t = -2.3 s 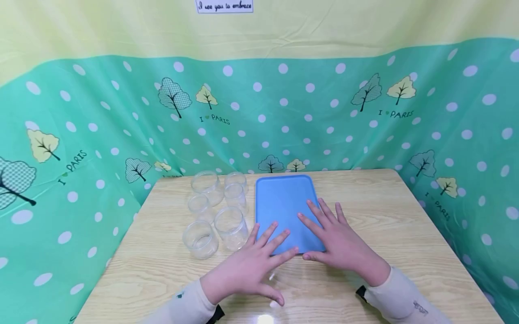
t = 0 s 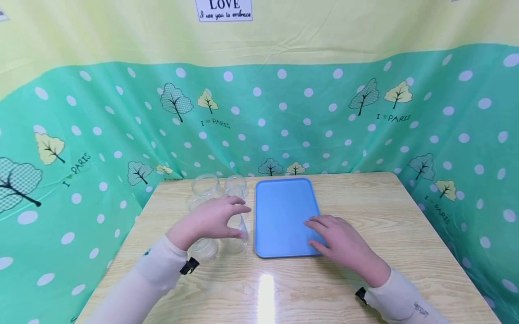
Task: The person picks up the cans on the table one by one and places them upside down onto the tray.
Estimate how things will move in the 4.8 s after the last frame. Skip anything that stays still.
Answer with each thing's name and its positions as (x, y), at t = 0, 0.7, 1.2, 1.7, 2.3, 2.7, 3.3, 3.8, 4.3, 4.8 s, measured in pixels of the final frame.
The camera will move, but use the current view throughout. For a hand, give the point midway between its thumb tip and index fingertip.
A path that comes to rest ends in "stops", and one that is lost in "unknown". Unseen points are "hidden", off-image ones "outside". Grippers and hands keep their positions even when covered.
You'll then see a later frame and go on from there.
tall clear plastic jar: (234, 234) (234, 234) (235, 235) (235, 234) (239, 232) (244, 232) (254, 228) (264, 227) (271, 225) (276, 224)
left hand: (243, 225) (236, 229) (234, 230) (234, 228) (235, 225) (237, 226) (241, 225) (247, 227) (251, 224) (252, 222)
right hand: (305, 235) (306, 237) (307, 238) (307, 238) (308, 237) (309, 237) (315, 230) (317, 227) (319, 225) (320, 221)

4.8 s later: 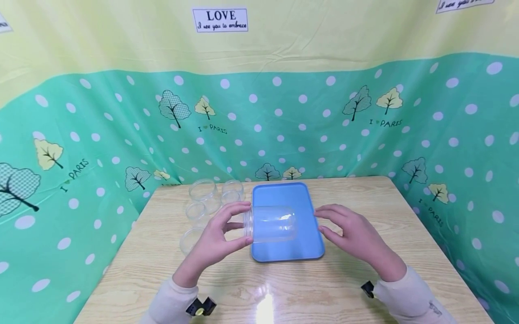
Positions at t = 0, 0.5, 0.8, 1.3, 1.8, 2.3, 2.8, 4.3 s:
tall clear plastic jar: (270, 224) (274, 226) (277, 227) (281, 227) (282, 229) (282, 230) (283, 230) (288, 225)
left hand: (248, 225) (251, 226) (253, 226) (257, 228) stops
right hand: (315, 223) (315, 221) (315, 218) (307, 230) (304, 235) (304, 235) (305, 237) (309, 232)

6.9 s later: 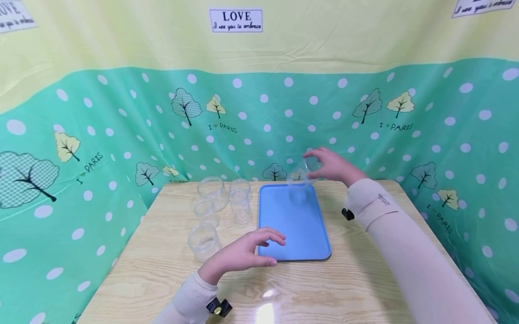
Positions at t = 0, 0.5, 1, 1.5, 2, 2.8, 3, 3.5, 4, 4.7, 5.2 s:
tall clear plastic jar: (303, 175) (303, 179) (302, 182) stops
right hand: (303, 167) (300, 172) (297, 175) (295, 178) (293, 177) (292, 177) (292, 177) (292, 174) (292, 172) (292, 177) (294, 183)

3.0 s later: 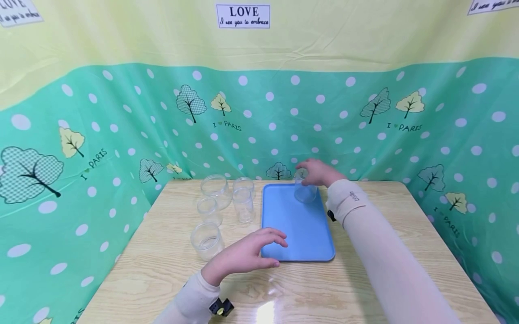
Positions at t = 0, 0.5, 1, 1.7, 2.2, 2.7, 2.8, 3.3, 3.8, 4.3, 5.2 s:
right hand: (297, 177) (297, 173) (297, 171) (297, 177) (299, 183) (306, 191) (306, 193) (314, 204) (317, 216) (318, 228) (316, 234)

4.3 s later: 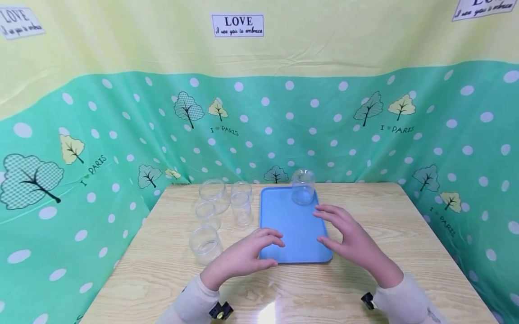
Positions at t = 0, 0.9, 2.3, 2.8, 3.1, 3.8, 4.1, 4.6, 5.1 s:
left hand: (278, 258) (278, 260) (267, 256) (247, 245) (234, 244) (216, 242) (213, 244) (210, 247) (210, 247)
right hand: (315, 228) (312, 235) (309, 236) (312, 233) (312, 233) (310, 235) stops

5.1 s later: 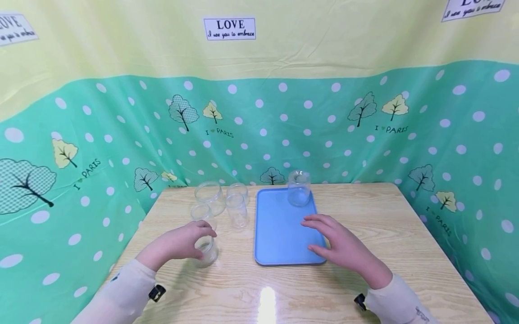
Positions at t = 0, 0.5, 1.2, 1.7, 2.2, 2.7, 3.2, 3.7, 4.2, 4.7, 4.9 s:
short wide clear plastic jar: (203, 248) (204, 248) (214, 244) (222, 238) (231, 232) (241, 227) (246, 225) (253, 227) (259, 230) (264, 234) (266, 236)
left hand: (204, 250) (205, 248) (210, 243) (217, 237) (223, 231) (230, 227) (232, 225) (237, 228) (242, 233) (247, 237) (248, 240)

